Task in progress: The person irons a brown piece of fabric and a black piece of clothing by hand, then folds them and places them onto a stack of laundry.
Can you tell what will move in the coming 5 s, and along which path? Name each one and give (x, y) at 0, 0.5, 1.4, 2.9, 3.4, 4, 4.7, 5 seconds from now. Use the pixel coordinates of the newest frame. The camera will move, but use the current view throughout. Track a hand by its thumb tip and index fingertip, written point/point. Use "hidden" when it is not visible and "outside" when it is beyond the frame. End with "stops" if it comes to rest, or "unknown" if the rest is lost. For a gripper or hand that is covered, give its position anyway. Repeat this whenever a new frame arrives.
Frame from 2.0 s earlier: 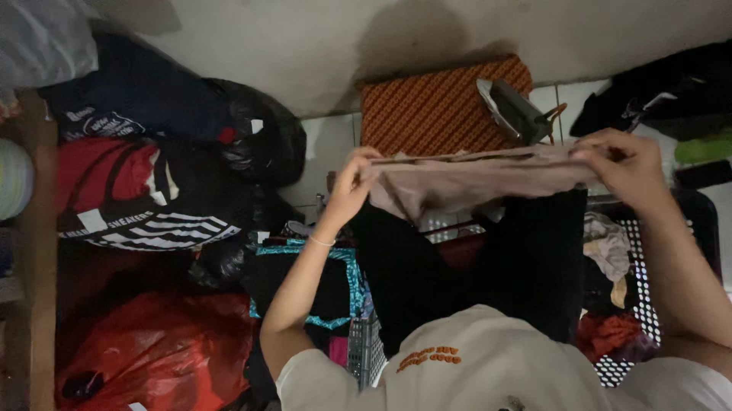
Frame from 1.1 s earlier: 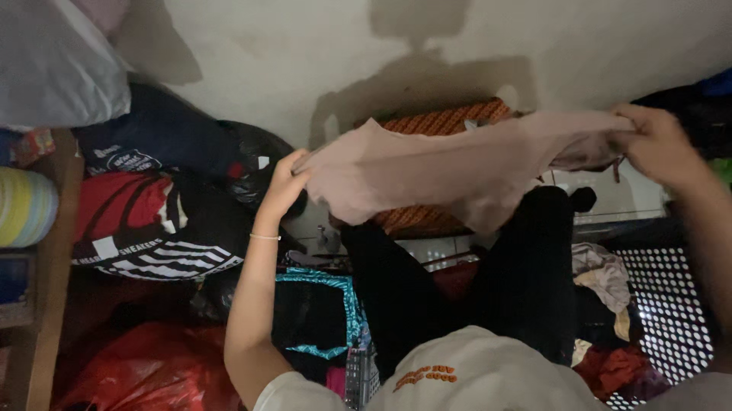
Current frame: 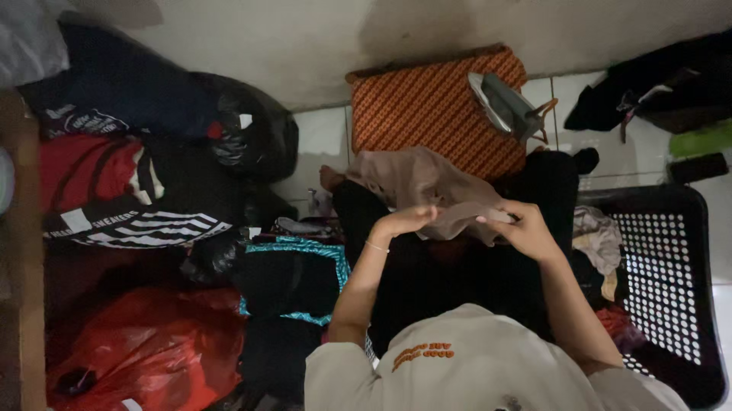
brown shirt: (435, 192) (416, 180) (438, 206) (517, 183) (434, 162) (464, 196) (430, 178) (440, 185)
left hand: (440, 211)/(442, 216) (447, 205)/(450, 193) (513, 267)/(504, 264) (374, 181)/(377, 166) (438, 198)/(423, 139) (439, 202)/(428, 202) (479, 205)/(481, 192) (499, 225)/(503, 220)
right hand: (481, 220)/(487, 218) (477, 207)/(476, 202) (446, 217)/(440, 211) (718, 196)/(711, 175) (433, 205)/(432, 203) (501, 176)/(491, 177) (434, 200)/(427, 193) (430, 195)/(423, 188)

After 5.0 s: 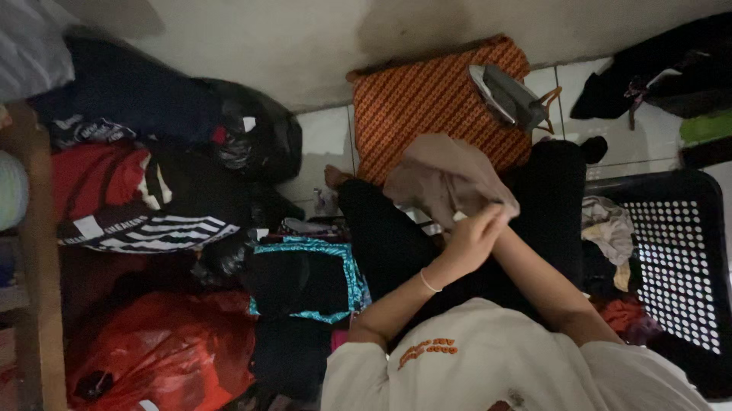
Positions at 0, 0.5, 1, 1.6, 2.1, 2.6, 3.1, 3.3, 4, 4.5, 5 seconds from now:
brown shirt: (446, 180) (475, 210) (458, 218) (455, 208) (517, 163) (439, 190) (465, 184) (479, 186) (508, 193) (475, 189) (478, 199)
left hand: (507, 220)/(512, 215) (554, 283)/(560, 276) (399, 188)/(405, 183) (434, 183)/(441, 177) (390, 173)/(393, 171) (438, 185)/(438, 154) (440, 184)/(438, 160) (424, 203)/(427, 176) (484, 199)/(501, 187) (400, 174)/(400, 160) (426, 211)/(417, 182)
right hand: (436, 190)/(429, 183) (436, 190)/(428, 183) (467, 220)/(461, 213) (457, 214)/(453, 204) (689, 137)/(707, 123) (462, 181)/(467, 157) (508, 163)/(509, 159) (534, 155)/(538, 152) (544, 177)/(547, 166) (540, 183)/(541, 176) (541, 176)/(547, 170)

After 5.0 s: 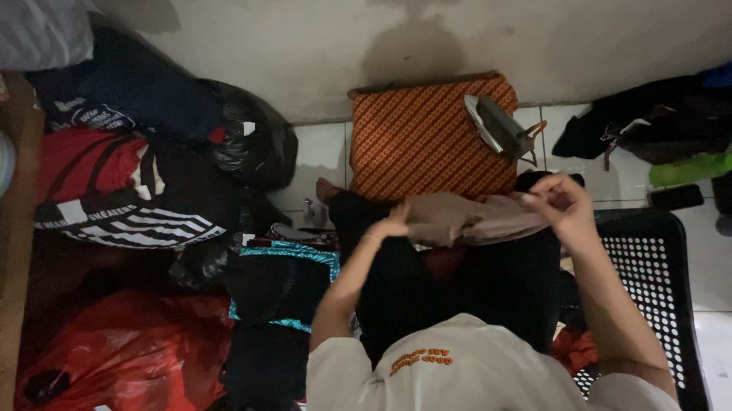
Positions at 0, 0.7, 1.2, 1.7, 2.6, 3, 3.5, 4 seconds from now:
brown shirt: (469, 219) (441, 215) (460, 216) (446, 212) (457, 214) (465, 215) (459, 201) (484, 225)
left hand: (417, 229)/(411, 201) (381, 209)/(394, 205) (400, 223)/(399, 215) (384, 209)/(401, 195) (406, 213)/(404, 212) (411, 221)/(404, 184) (375, 184)/(378, 182) (456, 228)/(459, 220)
right hand: (529, 199)/(535, 193) (487, 224)/(487, 213) (514, 202)/(509, 183) (503, 208)/(495, 200) (508, 207)/(513, 196) (512, 200)/(516, 183) (518, 214)/(542, 205) (510, 234)/(513, 229)

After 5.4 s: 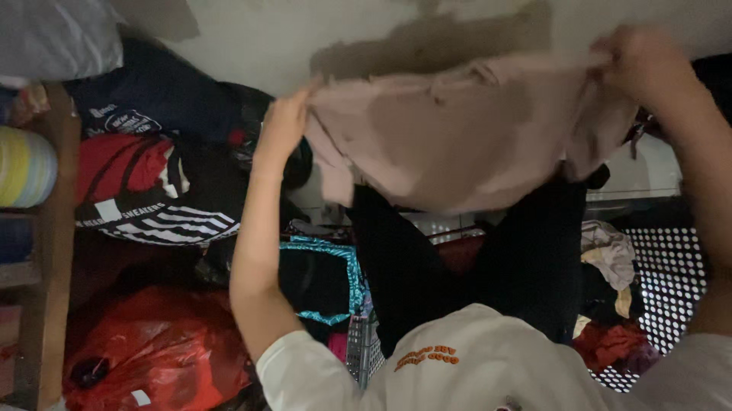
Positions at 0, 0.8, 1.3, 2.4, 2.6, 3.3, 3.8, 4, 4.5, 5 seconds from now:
brown shirt: (457, 135) (440, 132) (432, 152) (377, 206) (341, 203) (428, 202) (430, 226) (429, 228) stops
left hand: (302, 105)/(316, 78) (343, 222)/(351, 201) (373, 215)/(373, 199) (317, 213)/(322, 199) (225, 213)/(222, 205) (279, 233)/(290, 221) (365, 293)/(377, 281) (373, 298)/(384, 288) (362, 309)/(370, 300) (368, 307)/(379, 299)
right hand: (600, 70)/(602, 49) (570, 190)/(566, 186) (534, 199)/(532, 196) (435, 193)/(428, 174) (521, 155)/(519, 143) (571, 203)/(566, 192) (538, 263)/(535, 240) (526, 255)/(529, 250) (542, 267)/(546, 268) (530, 260)/(523, 238)

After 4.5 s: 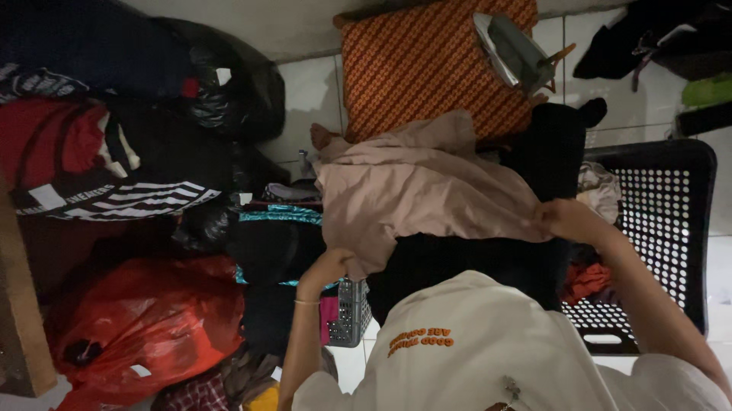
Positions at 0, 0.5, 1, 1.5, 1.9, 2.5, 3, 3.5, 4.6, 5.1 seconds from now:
brown shirt: (417, 188) (412, 187) (409, 182) (465, 197) (410, 75) outside (428, 61) (423, 70) (399, 71) (402, 74)
gray clothes iron: (515, 53) (515, 53) (515, 53) (515, 53) (515, 53) (515, 53) (515, 53) (515, 53) outside outside
left hand: (344, 267)/(352, 257) (350, 265)/(361, 256) (308, 244)/(315, 234) (220, 261)/(230, 240) (142, 17)/outside (236, 75)/(240, 45) (328, 157)/(341, 151) (342, 196)/(340, 179) (322, 149)/(313, 146) (319, 123)/(319, 124)
right hand: (530, 223)/(534, 222) (519, 217)/(515, 194) (554, 164)/(555, 162) (659, 147)/(658, 154) outside outside (554, 112)/(560, 112) (563, 122)/(570, 124) (496, 29)/(518, 0) (527, 3)/(556, 4)

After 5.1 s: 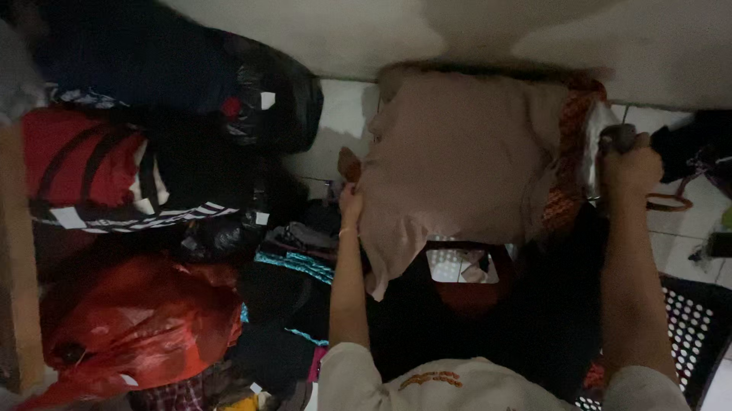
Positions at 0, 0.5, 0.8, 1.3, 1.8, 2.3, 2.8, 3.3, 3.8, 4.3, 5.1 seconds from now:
gray clothes iron: (606, 151) (452, 195) (512, 157) (514, 170) (547, 211) (513, 180) (494, 113) (478, 107) (494, 205) (590, 139) (480, 175)
left hand: (360, 188)/(359, 186) (356, 187)/(353, 184) (352, 188)/(351, 187) (351, 187)/(347, 180) (352, 189)/(345, 181) (352, 190)/(350, 180) (354, 187)/(349, 177) (352, 191)/(348, 178) (353, 188)/(349, 177) (351, 190)/(348, 180) (346, 184)/(341, 175)
right hand: (605, 141)/(633, 149) (432, 213)/(428, 196) (501, 170)/(510, 163) (485, 189)/(486, 177) (511, 232)/(507, 218) (488, 203)/(479, 193) (485, 140)/(479, 127) (467, 124)/(472, 124) (476, 220)/(474, 215) (552, 144)/(564, 145) (448, 187)/(446, 177)

